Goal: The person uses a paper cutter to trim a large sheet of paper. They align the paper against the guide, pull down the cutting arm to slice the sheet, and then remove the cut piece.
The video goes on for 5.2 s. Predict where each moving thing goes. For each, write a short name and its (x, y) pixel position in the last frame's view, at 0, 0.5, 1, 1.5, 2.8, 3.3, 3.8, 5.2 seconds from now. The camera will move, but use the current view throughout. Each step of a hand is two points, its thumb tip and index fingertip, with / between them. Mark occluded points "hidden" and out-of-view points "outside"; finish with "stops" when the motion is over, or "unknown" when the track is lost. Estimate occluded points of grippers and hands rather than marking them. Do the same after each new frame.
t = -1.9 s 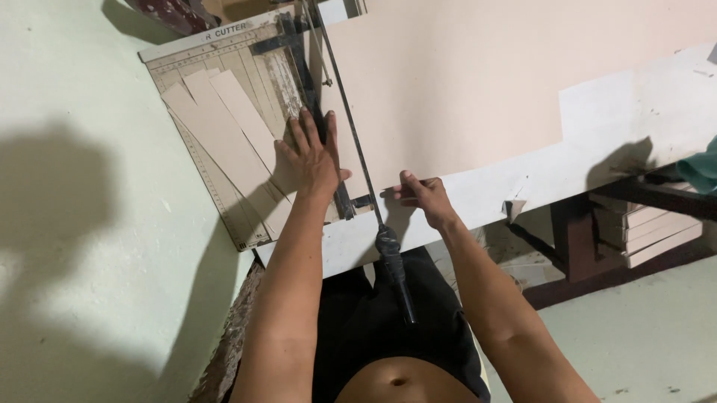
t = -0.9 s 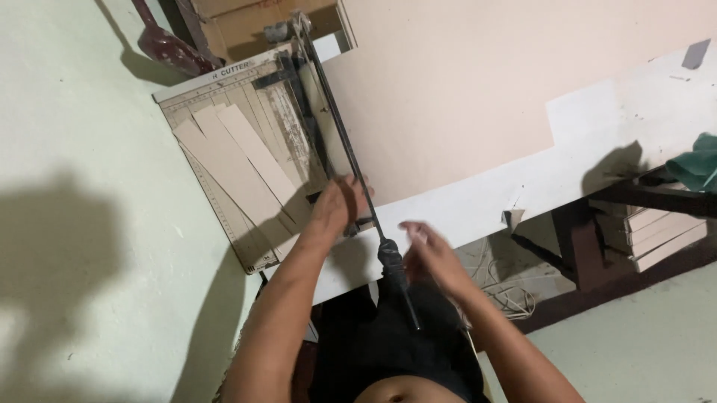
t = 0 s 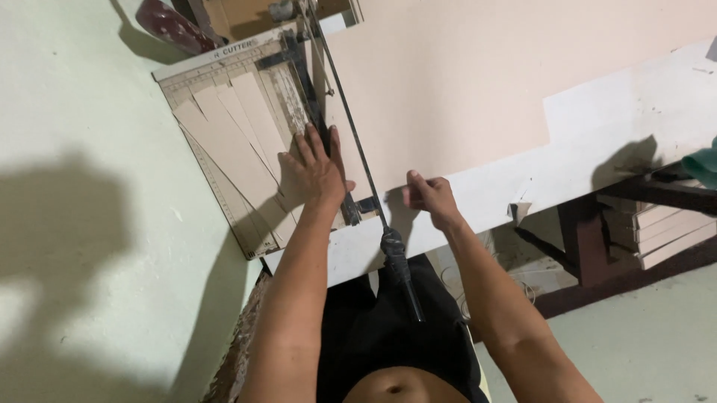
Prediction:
paper cutter blade arm with black handle: (374, 196) (364, 173) (374, 191) (374, 191) (368, 175) (374, 192) stops
beige paper sheet: (437, 95) (439, 96) (439, 96) (421, 110) (429, 96) (432, 95) (411, 108) (417, 99)
beige paper strip: hidden (333, 116) (337, 135) (233, 145) stops
beige paper strip: hidden hidden hidden hidden (337, 116) (305, 129) (260, 148) (260, 148)
left hand: (354, 185)/(332, 131) (352, 184)/(332, 128) (374, 197)/(366, 204) (305, 158)/(244, 137) (356, 171)/(327, 120) (325, 200)/(324, 202) (357, 172)/(333, 123) (350, 217)/(352, 220)
right hand: (408, 174)/(406, 194) (383, 248)/(389, 216) (424, 185)/(429, 185) (419, 189)/(417, 202) (386, 258)/(396, 215) (438, 169)/(440, 177) (408, 180)/(404, 194) (388, 170)/(378, 168)

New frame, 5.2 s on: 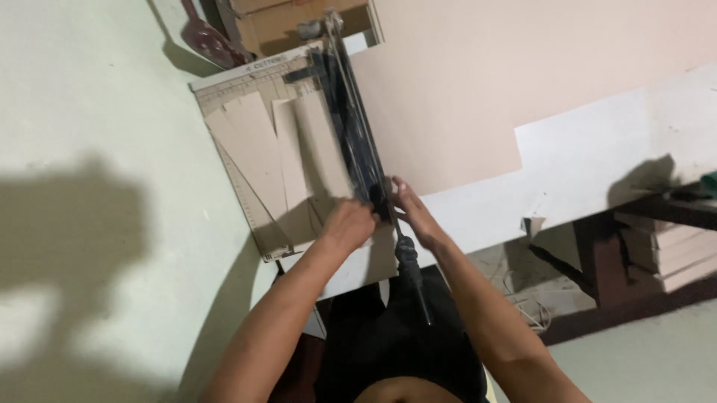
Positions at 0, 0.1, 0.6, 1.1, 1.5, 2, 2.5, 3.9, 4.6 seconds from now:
paper cutter blade arm with black handle: (389, 201) (389, 201) (389, 201) (389, 201) (389, 201) (384, 191) (386, 198) (383, 185) (390, 199)
beige paper sheet: (435, 114) (435, 111) (436, 113) (419, 120) (418, 118) (428, 121) (428, 121) (417, 124) (418, 129)
beige paper strip: (324, 151) (280, 154) (264, 147) (264, 147) (264, 147) (264, 147) (264, 147) hidden hidden
beige paper strip: hidden hidden hidden hidden hidden (359, 135) (353, 142) (266, 152) (266, 152)
left hand: (365, 224)/(367, 228) (342, 226)/(342, 232) (320, 201)/(315, 184) (299, 184)/(267, 156) (370, 194)/(352, 138) (369, 195)/(350, 139) (373, 216)/(372, 221) (369, 196)/(352, 141) (372, 193)/(371, 171)
right hand: (405, 179)/(394, 177) (401, 184)/(393, 180) (449, 175)/(449, 186) (422, 192)/(417, 203) (419, 195)/(413, 210) (398, 265)/(402, 226) (438, 206)/(437, 209) (399, 272)/(406, 232) (440, 217)/(436, 210)

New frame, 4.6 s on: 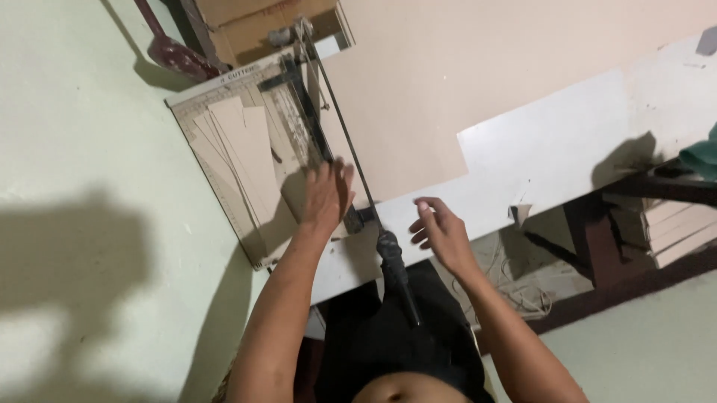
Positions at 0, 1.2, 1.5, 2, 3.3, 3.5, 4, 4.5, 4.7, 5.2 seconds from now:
paper cutter blade arm with black handle: (369, 197) (369, 197) (369, 197) (369, 197) (369, 197) (369, 197) (369, 197) (364, 182) (365, 190) (372, 197)
beige paper sheet: (392, 123) (398, 116) (397, 106) (373, 120) (385, 119) (390, 150) (367, 134) (375, 123) stops
beige paper strip: (335, 134) (272, 160) (242, 155) (242, 155) hidden hidden hidden hidden hidden hidden
beige paper strip: hidden hidden hidden hidden (284, 156) (244, 154) stops
beige paper strip: hidden hidden hidden hidden hidden hidden hidden (336, 136) (333, 134) (249, 170)
left hand: (353, 192)/(350, 169) (341, 222)/(337, 232) (316, 187)/(308, 176) (353, 185)/(331, 140) (339, 235)/(337, 231) (313, 223)/(310, 216) (352, 191)/(331, 141) (355, 192)/(329, 138) (357, 185)/(343, 148) (316, 216)/(317, 219)
right hand: (417, 209)/(416, 203) (437, 182)/(436, 183) (426, 182)/(427, 181) (399, 191)/(397, 199) (441, 164)/(446, 141) (441, 190)/(444, 168) (420, 178)/(422, 154) (389, 257)/(391, 219) (380, 278)/(400, 226) (428, 176)/(426, 149)

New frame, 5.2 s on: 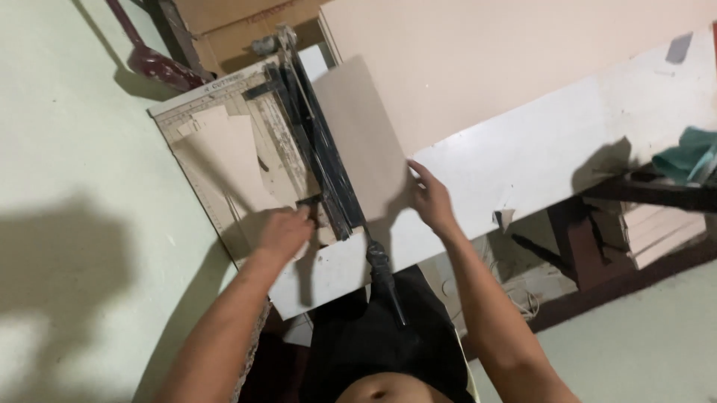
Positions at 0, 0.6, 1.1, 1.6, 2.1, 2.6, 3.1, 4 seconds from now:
beige paper sheet: (364, 140) (344, 140) (348, 140) (351, 136) (363, 158) (335, 144) (334, 145) (349, 142)
beige paper strip: (235, 185) (211, 187) (211, 187) (211, 187) (211, 187) hidden hidden hidden
beige paper strip: hidden hidden hidden (319, 147) (225, 165) stops
left hand: (304, 229)/(305, 231) (343, 193)/(318, 148) (341, 200)/(318, 147) (320, 175)/(329, 166) (287, 213)/(256, 183) (262, 185)/(221, 164) (341, 203)/(318, 151) (320, 173)/(337, 162)
right hand: (414, 188)/(412, 162) (393, 189)/(389, 166) (360, 274)/(376, 233) (377, 256)/(384, 221) (408, 208)/(400, 190) (376, 196)/(370, 176) (385, 202)/(373, 179) (382, 281)/(388, 238)

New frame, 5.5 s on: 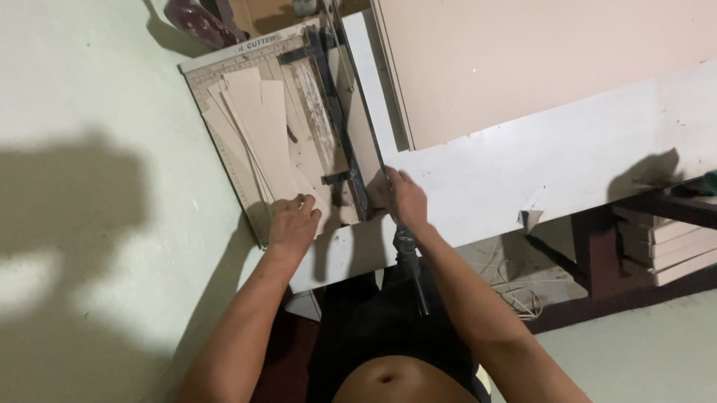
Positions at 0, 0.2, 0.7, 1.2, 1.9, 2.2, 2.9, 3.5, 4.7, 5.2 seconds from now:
paper cutter blade arm with black handle: (391, 195) (391, 195) (391, 195) (391, 195) (381, 177) (390, 186) stops
beige paper sheet: (363, 132) (359, 127) (359, 123) (357, 118) (356, 124) (354, 118) (276, 130) hidden hidden hidden
long beige paper sheet: (555, 50) (555, 50) (555, 50) (555, 50) (555, 50) (555, 50) (555, 50) (555, 50) (585, 14) (567, 80)
left hand: (295, 230)/(306, 220) (316, 216)/(320, 204) (345, 174)/(341, 152) (370, 178)/(351, 119) (367, 180)/(348, 121) (344, 136)/(354, 131) (314, 152)/(250, 129) (314, 119)/(297, 113) (428, 85)/(404, 86) (325, 155)/(311, 142)
right hand: (381, 186)/(382, 171) (384, 163)/(381, 148) (384, 155)/(378, 147) (387, 161)/(375, 141) (398, 254)/(405, 213) (409, 284)/(431, 222) (492, 145)/(504, 148) (483, 98)/(495, 118) (498, 69)/(490, 90) (465, 177)/(467, 187)

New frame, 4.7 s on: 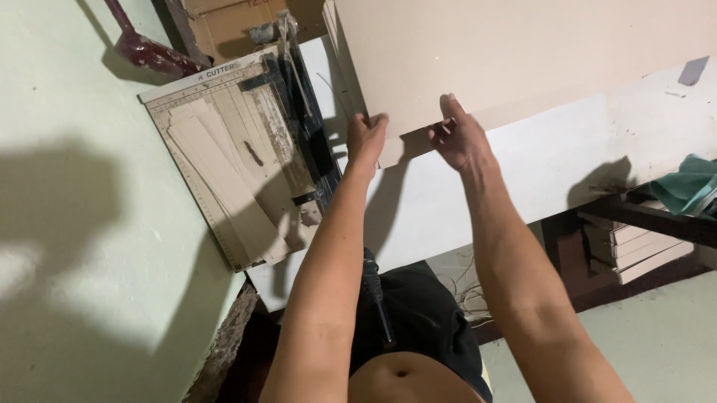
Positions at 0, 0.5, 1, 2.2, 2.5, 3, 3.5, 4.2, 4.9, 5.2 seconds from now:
long beige paper sheet: (527, 45) (520, 101) (483, 104) (484, 111) (484, 111) (483, 108) (496, 120) (479, 124) (489, 118) (495, 113)
beige paper strip: hidden hidden hidden (320, 136) (313, 147) (206, 181) stops
beige paper strip: hidden hidden hidden hidden hidden hidden hidden hidden (315, 146) (269, 155)
left hand: (384, 114)/(364, 113) (285, 188)/(271, 174) (328, 191)/(310, 158) (336, 198)/(321, 146) (354, 214)/(353, 216) (277, 230)/(279, 229) (311, 205)/(308, 186) (329, 204)/(311, 150) (319, 181)/(323, 172) (312, 237)/(311, 242)
right hand: (452, 96)/(447, 114) (430, 195)/(435, 203) (388, 198)/(385, 207) (359, 289)/(376, 239) (378, 215)/(376, 194) (363, 197)/(361, 187) (426, 201)/(427, 206) (388, 202)/(392, 222) (377, 271)/(386, 240) (430, 184)/(430, 194)

